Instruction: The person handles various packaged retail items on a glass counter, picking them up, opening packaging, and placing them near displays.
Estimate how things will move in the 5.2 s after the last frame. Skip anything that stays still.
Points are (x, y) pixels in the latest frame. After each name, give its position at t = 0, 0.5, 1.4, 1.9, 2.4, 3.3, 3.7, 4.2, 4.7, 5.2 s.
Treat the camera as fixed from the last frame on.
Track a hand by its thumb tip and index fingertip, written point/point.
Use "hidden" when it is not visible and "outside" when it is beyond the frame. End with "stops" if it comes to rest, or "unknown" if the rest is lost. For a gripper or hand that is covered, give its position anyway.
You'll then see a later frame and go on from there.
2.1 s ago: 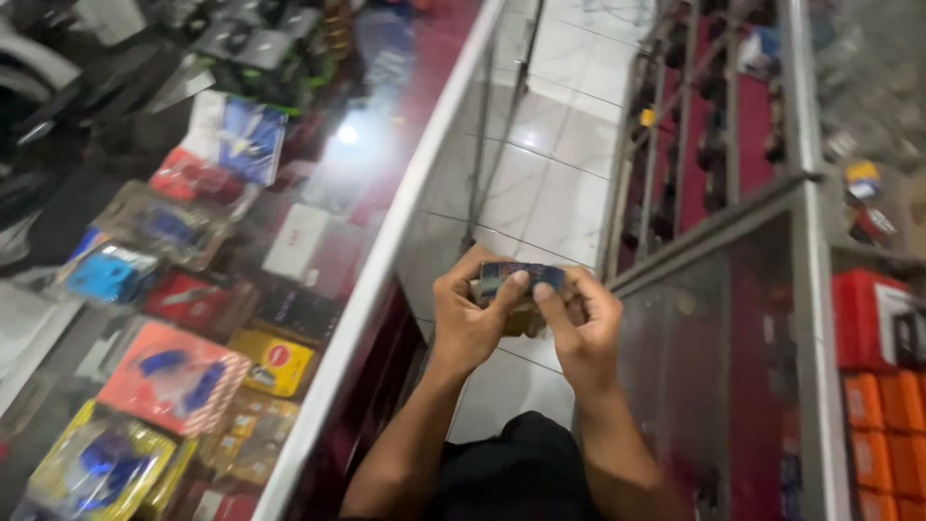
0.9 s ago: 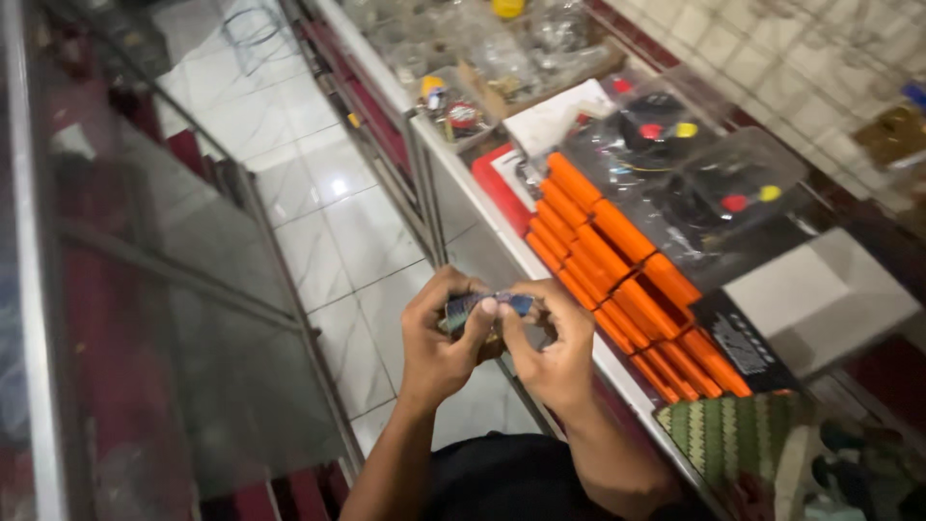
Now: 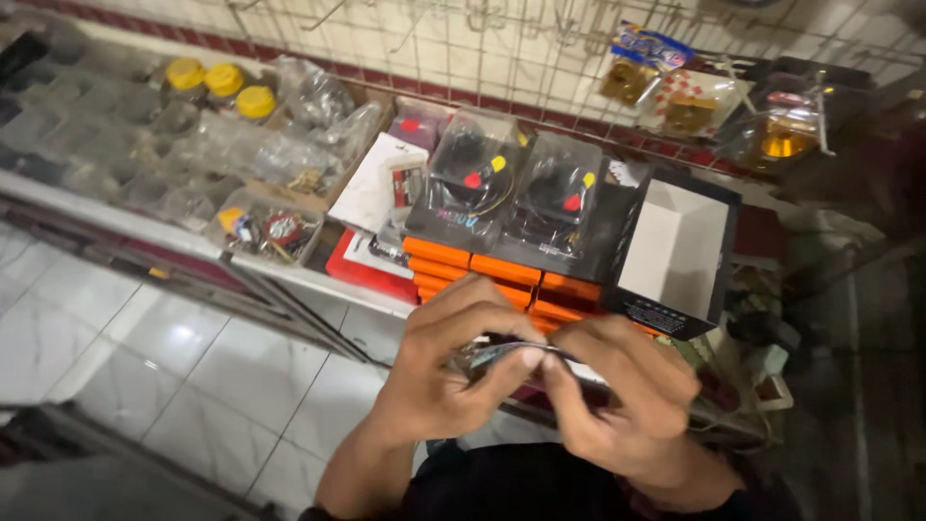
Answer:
gold part in clear pack with dark blue header: (514, 359) (642, 121) (661, 94) (656, 89) (651, 95) (664, 61) (659, 58) (666, 58) (673, 76) (673, 76)
left hand: (535, 353)/(529, 334) (656, 107)/(654, 90) (663, 71)/(662, 56) (651, 77)/(660, 53) (660, 70)/(660, 57) (616, 68)/(651, 23) (609, 78)/(647, 30) (609, 92)/(645, 33) (609, 98)/(659, 25) (532, 263)/(533, 200)
right hand: (550, 349)/(565, 332) (693, 110)/(703, 96) (693, 85)/(696, 75) (677, 78)/(686, 71) (680, 74)/(684, 67) (680, 77)/(684, 33) (671, 76)/(680, 34) (674, 76)/(683, 35) (702, 131)/(724, 57) (588, 357)/(572, 301)

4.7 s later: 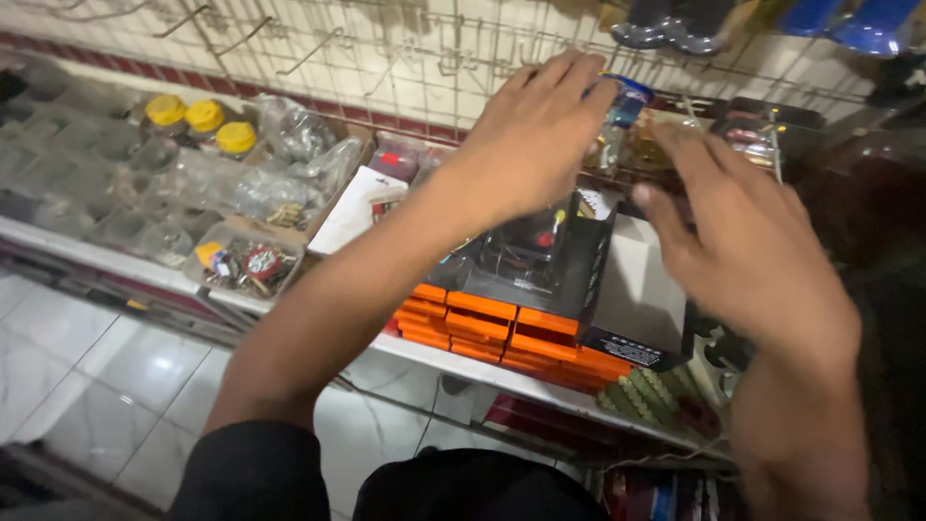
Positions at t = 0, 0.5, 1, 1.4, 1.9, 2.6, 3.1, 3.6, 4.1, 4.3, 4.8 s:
left hand: (560, 152)/(601, 86) (478, 328)/(474, 269) outside/(269, 519) outside outside outside unknown
right hand: (642, 192)/(660, 120) (535, 426)/(514, 372) outside outside outside outside outside unknown

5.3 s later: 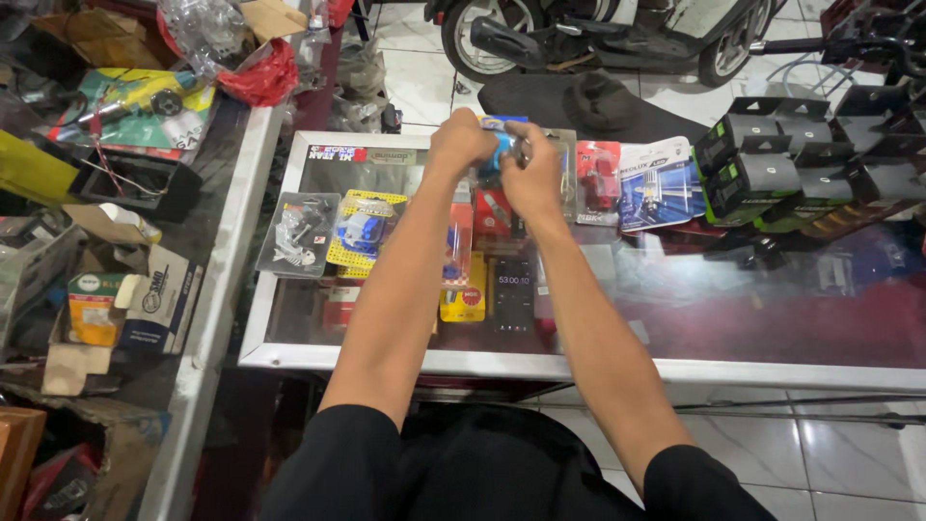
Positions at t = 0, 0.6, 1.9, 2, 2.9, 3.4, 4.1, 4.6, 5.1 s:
blue part in clear pack with blue-yellow header: (502, 142) (520, 166) outside outside outside hidden hidden hidden hidden
left hand: (491, 143)/(472, 131) (521, 172)/(513, 131) outside outside unknown
right hand: (504, 153)/(508, 125) (550, 148)/(561, 125) outside outside unknown

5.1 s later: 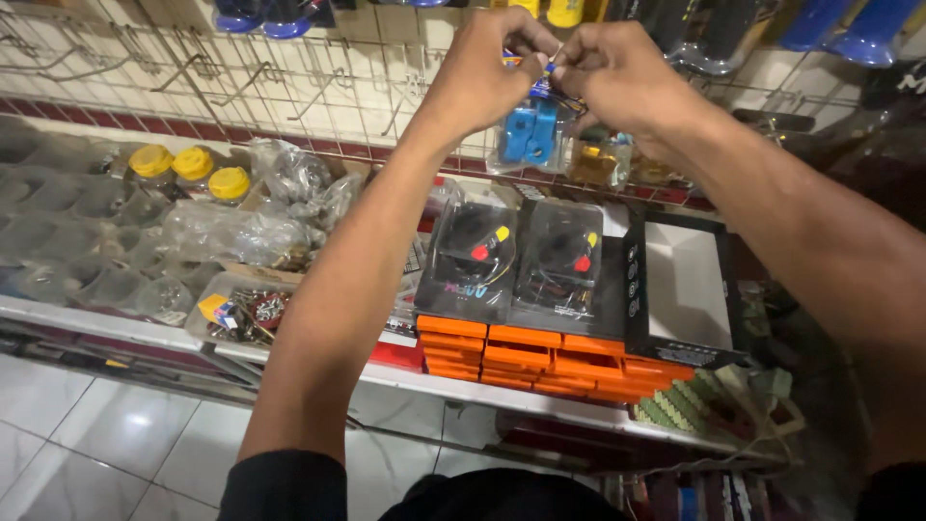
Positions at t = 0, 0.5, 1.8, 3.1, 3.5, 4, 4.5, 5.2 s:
blue part in clear pack with blue-yellow header: (530, 119) (531, 112) (531, 111) (535, 94) (504, 147) (504, 147) hidden hidden
left hand: (537, 60)/(546, 47) (542, 63)/(548, 53) (526, 80)/(536, 69) (503, 105)/(511, 69) (467, 133)/(473, 92) (366, 293)/(340, 240) outside outside
right hand: (554, 74)/(552, 74) (563, 68)/(558, 70) (568, 169)/(540, 143) (571, 164)/(544, 145) (565, 154)/(522, 124) (467, 273)/(430, 243) outside outside

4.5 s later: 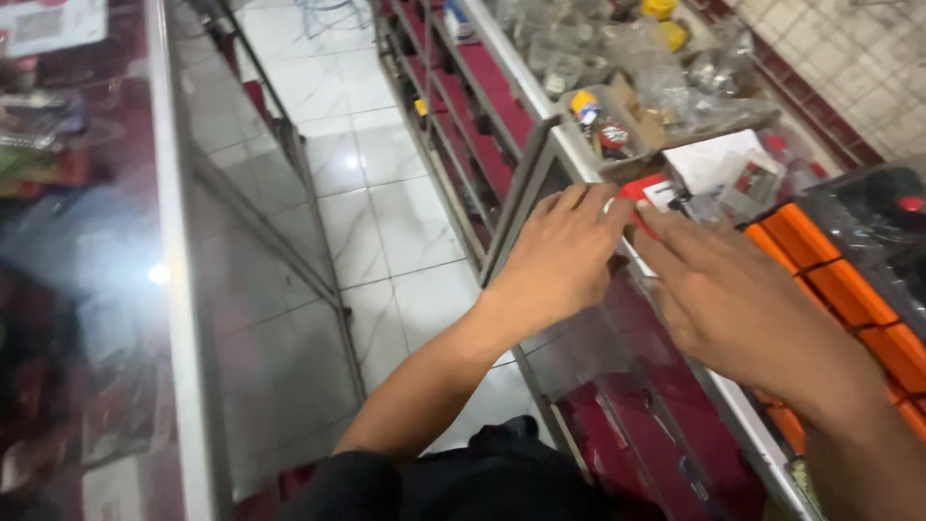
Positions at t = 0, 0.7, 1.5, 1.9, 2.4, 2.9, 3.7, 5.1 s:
left hand: (608, 264)/(628, 201) (429, 348)/(401, 304) (363, 471)/(302, 468) outside outside outside outside outside
right hand: (658, 285)/(639, 228) (438, 352)/(410, 318) (386, 453)/(325, 452) outside outside outside outside outside

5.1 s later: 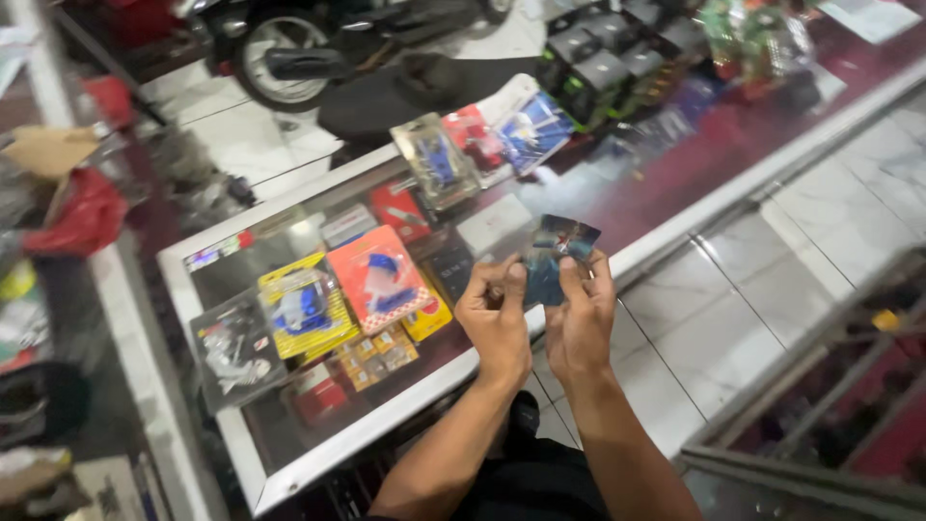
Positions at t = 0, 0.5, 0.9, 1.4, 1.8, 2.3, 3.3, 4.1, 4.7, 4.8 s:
blue part in clear pack with dark striped header: (551, 260) (665, 288) (806, 374) (919, 516) outside outside hidden hidden hidden hidden
left hand: (519, 266)/(519, 275) (660, 282)/(646, 251) (864, 372)/(843, 346) outside outside outside unknown
right hand: (567, 261)/(568, 246) (697, 291)/(703, 281) (862, 391)/(876, 384) outside outside outside unknown

